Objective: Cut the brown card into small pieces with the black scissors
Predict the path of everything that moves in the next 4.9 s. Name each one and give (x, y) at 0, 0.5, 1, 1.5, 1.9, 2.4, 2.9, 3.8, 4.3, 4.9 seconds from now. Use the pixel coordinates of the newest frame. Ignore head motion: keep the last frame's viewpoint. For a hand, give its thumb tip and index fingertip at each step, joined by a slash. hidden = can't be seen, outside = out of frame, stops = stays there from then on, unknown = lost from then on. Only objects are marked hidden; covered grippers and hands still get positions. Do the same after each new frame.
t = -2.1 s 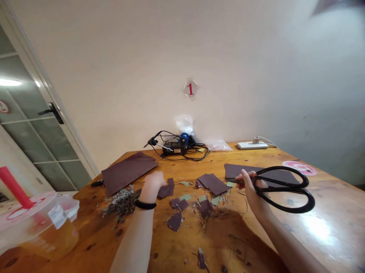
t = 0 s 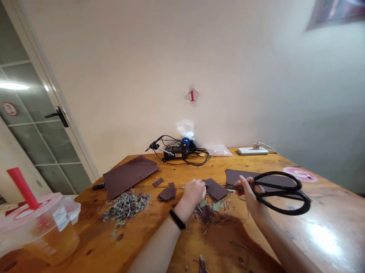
black scissors: (267, 192) (253, 189) (252, 190) (252, 189) (250, 191) (254, 190) (248, 192) (236, 201) (228, 214) (224, 209)
rectangular brown card piece: (208, 184) (207, 175) (208, 173) (209, 182) (211, 185) (216, 188) (219, 219) (217, 222) hidden hidden
left hand: (205, 188)/(204, 189) (202, 176)/(203, 174) (203, 171)/(202, 173) (200, 182)/(204, 179) (204, 183)/(207, 174) (211, 181)/(207, 185) (215, 205)/(215, 208) (213, 210)/(213, 214) (208, 203)/(206, 204) (203, 190)/(201, 196)
right hand: (240, 175)/(239, 185) (227, 180)/(227, 187) (226, 181)/(224, 185) (227, 181)/(222, 186) (221, 185)/(221, 189) (225, 182)/(224, 187) (221, 187)/(218, 188) (218, 211)/(213, 194) (219, 201)/(217, 197) (213, 209)/(216, 218)

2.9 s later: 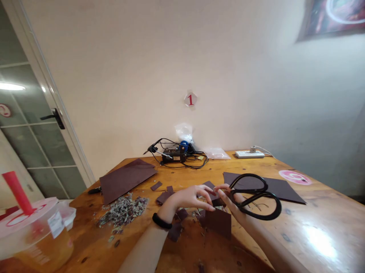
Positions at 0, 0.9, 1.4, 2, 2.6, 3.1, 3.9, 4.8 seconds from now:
black scissors: (245, 195) (234, 204) (226, 217) (222, 213) (235, 194) (244, 189) hidden (224, 202)
rectangular brown card piece: (218, 222) (216, 225) hidden hidden (212, 195) (219, 191) (202, 162) (198, 162)
left hand: (214, 209)/(214, 211) (212, 213)/(212, 218) (207, 206)/(204, 207) (202, 194)/(199, 200) (208, 189)/(205, 193) (214, 186)/(208, 185) (198, 168)/(193, 170) (192, 169)/(188, 169)
right hand: (220, 190)/(217, 192) (216, 214)/(211, 197) (218, 204)/(215, 201) (211, 212)/(215, 222) (220, 189)/(219, 190) (224, 186)/(228, 186) unknown

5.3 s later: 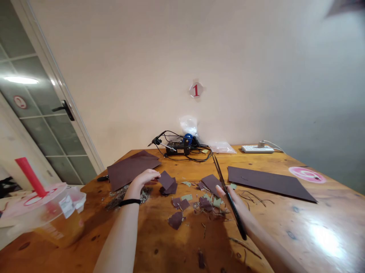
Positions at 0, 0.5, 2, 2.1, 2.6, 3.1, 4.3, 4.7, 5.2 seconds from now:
rectangular brown card piece: (166, 180) (165, 183) (216, 161) stops
left hand: (165, 177)/(160, 177) (163, 181)/(159, 180) (209, 165)/(205, 165) (209, 165)/(206, 165) (209, 166)/(206, 166) (209, 166)/(206, 167) stops
right hand: (217, 188)/(217, 192) (216, 190)/(218, 196) (214, 188)/(213, 191) (214, 187)/(213, 191) (215, 187)/(213, 187) (216, 188)/(213, 191) (215, 188)/(212, 187) (215, 186)/(211, 183) (216, 186)/(212, 184)

